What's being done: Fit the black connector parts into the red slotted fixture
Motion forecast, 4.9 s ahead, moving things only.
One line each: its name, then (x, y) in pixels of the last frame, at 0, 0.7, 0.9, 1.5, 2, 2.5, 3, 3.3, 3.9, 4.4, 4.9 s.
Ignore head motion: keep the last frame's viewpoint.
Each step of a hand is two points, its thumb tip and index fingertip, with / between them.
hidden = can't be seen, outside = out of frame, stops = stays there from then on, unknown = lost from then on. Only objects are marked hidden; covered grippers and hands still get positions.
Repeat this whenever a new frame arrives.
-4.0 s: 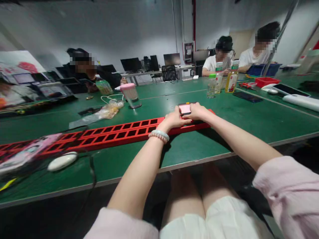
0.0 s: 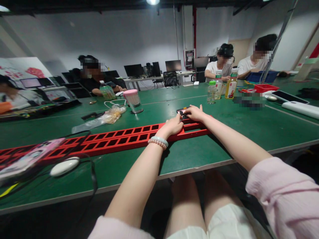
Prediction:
right hand: (188, 116)/(182, 114) (186, 117)/(185, 112) (187, 118)/(184, 113) (187, 118)/(185, 114) (187, 117)/(186, 113) (186, 117)/(186, 112) (184, 120)/(186, 114) (184, 121)/(186, 117) (185, 123)/(184, 119) stops

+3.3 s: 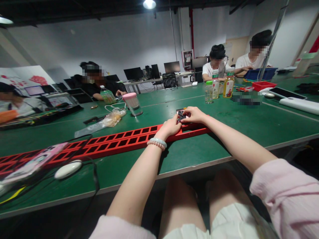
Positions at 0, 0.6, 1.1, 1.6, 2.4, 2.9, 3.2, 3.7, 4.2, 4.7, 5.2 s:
right hand: (182, 121)/(183, 117) (182, 123)/(182, 120) (182, 125)/(181, 120) (183, 125)/(182, 122) (183, 125)/(185, 124) (183, 124)/(184, 125) (188, 112)/(186, 111) (188, 115)/(187, 114) (188, 116)/(187, 116) (191, 113)/(186, 108) (190, 113)/(188, 106)

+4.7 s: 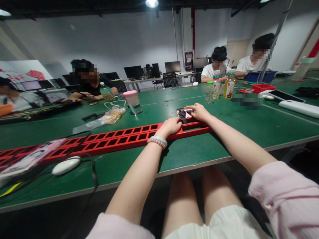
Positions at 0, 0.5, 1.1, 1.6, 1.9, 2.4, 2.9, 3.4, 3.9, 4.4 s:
small black connector part: (189, 112) (190, 108) (191, 110) (191, 110) (190, 112) (188, 115) (187, 119) stops
right hand: (191, 113)/(186, 107) (191, 113)/(188, 106) (187, 115)/(190, 109) (187, 116)/(189, 110) (187, 119)/(187, 113) (187, 122)/(187, 116) (187, 124)/(186, 119) stops

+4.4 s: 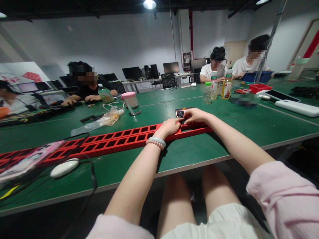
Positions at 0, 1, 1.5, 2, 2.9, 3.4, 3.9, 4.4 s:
right hand: (185, 124)/(184, 120) (185, 124)/(185, 121) (186, 124)/(188, 124) (186, 121)/(187, 123) (192, 115)/(191, 115) (188, 114)/(191, 117) (187, 114)/(191, 119) (191, 115)/(188, 115)

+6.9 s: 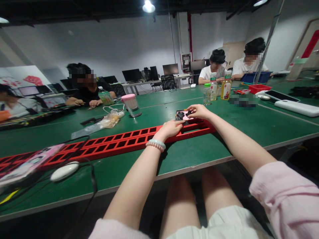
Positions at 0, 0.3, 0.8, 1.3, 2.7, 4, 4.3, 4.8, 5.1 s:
small black connector part: (189, 113) (189, 115) (190, 118) (188, 120) stops
right hand: (189, 117)/(187, 111) (189, 119)/(188, 115) (190, 123)/(188, 119) (191, 124)/(187, 120) (191, 125)/(188, 122) (192, 124)/(188, 121) (192, 125)/(188, 122) (188, 118)/(188, 118) (194, 110)/(192, 109)

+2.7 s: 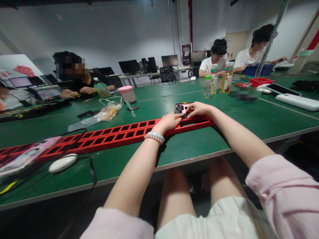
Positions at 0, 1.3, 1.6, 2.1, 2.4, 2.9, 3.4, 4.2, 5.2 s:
right hand: (189, 119)/(186, 115) (190, 118)/(186, 115) (190, 118)/(186, 115) (186, 112)/(186, 112) (192, 103)/(190, 102) (192, 108)/(190, 105) (194, 109)/(188, 106) (194, 102)/(193, 98) (195, 104)/(194, 99)

